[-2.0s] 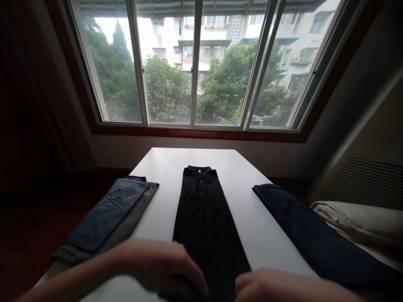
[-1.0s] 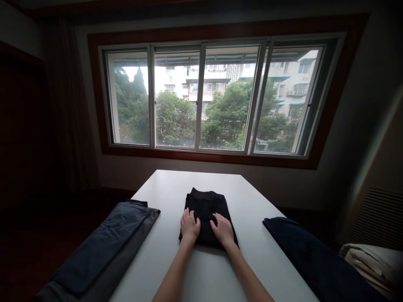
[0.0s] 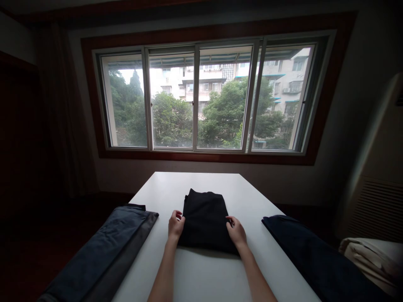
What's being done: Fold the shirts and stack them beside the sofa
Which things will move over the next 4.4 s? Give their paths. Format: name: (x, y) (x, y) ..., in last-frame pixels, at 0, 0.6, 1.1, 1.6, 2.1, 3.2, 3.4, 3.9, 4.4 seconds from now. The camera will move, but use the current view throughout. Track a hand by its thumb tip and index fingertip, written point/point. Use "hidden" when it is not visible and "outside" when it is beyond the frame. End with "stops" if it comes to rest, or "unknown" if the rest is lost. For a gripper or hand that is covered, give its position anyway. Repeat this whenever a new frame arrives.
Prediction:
black polo shirt: (206, 221) (206, 220) (207, 220) (205, 222) (205, 220) (203, 218) (204, 216) (203, 215) (217, 198)
left hand: (182, 218)/(182, 215) (187, 219)/(187, 216) (183, 219)/(187, 215) (191, 202)/(192, 199) (191, 198)/(194, 189) (181, 215)/(181, 212) stops
right hand: (229, 223)/(226, 218) (225, 223)/(225, 218) (225, 223)/(225, 219) (226, 224)/(225, 219) (226, 224)/(225, 218) (197, 257)/(199, 228) (197, 243)/(197, 227) (213, 232)/(204, 228) (218, 181)/(221, 185)

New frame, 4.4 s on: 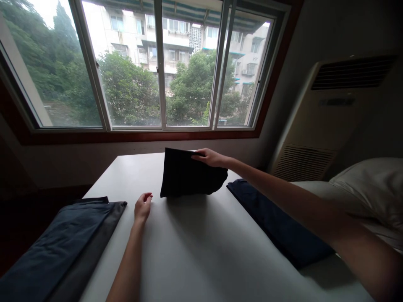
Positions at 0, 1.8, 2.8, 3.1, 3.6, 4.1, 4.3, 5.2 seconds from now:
black polo shirt: (190, 174) (273, 134) (284, 221) (283, 218) (282, 216) (284, 223) stops
left hand: (150, 197)/(152, 194) (271, 102)/(267, 104) (308, 273)/(297, 251) (307, 261)/(298, 257) (306, 260)/(298, 259) (278, 240)/(265, 216) (277, 240)/(265, 217) (263, 236)/(257, 217)
right hand: (191, 157)/(194, 162) (309, 106)/(318, 114) (352, 257)/(313, 231) (339, 263)/(298, 223) (311, 249)/(283, 232) (285, 215)/(270, 200) (242, 186)/(242, 179) (194, 191)/(195, 185)

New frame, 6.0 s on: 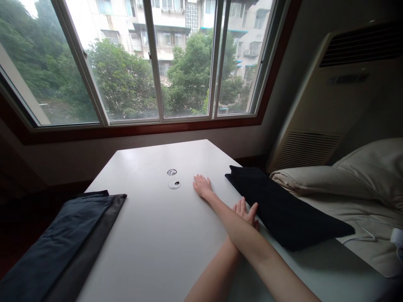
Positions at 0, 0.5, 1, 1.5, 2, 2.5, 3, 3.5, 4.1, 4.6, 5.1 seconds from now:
blue-gray shirt: (54, 241) (54, 241) (54, 241) (54, 241) (54, 241) (54, 241) (54, 241) (42, 261) (50, 239) (97, 216) (191, 242)
left hand: (258, 223)/(257, 204) (258, 224)/(256, 205) (258, 224)/(257, 204) (258, 223)/(256, 205) (258, 224)/(257, 204) (258, 223)/(255, 203) (205, 248)/(202, 224) (81, 237)/(76, 234) (37, 216)/(38, 222) (154, 187)/(151, 198) outside/(249, 300)

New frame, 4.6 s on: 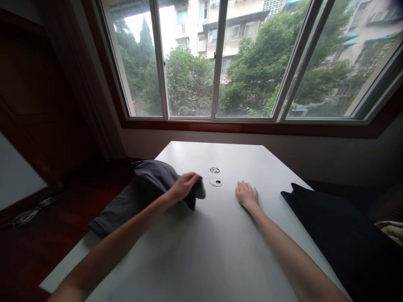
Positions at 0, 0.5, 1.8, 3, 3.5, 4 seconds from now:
blue-gray shirt: (167, 180) (229, 234) (223, 239) (186, 236) (195, 244) (199, 246)
left hand: (202, 176)/(197, 185) outside (189, 210)/(192, 207) (188, 221)/(192, 207) unknown
right hand: (238, 189)/(239, 183) (238, 189)/(239, 183) (230, 209)/(231, 210) (200, 279)/(191, 269) (230, 212)/(226, 203) (220, 216)/(214, 199)

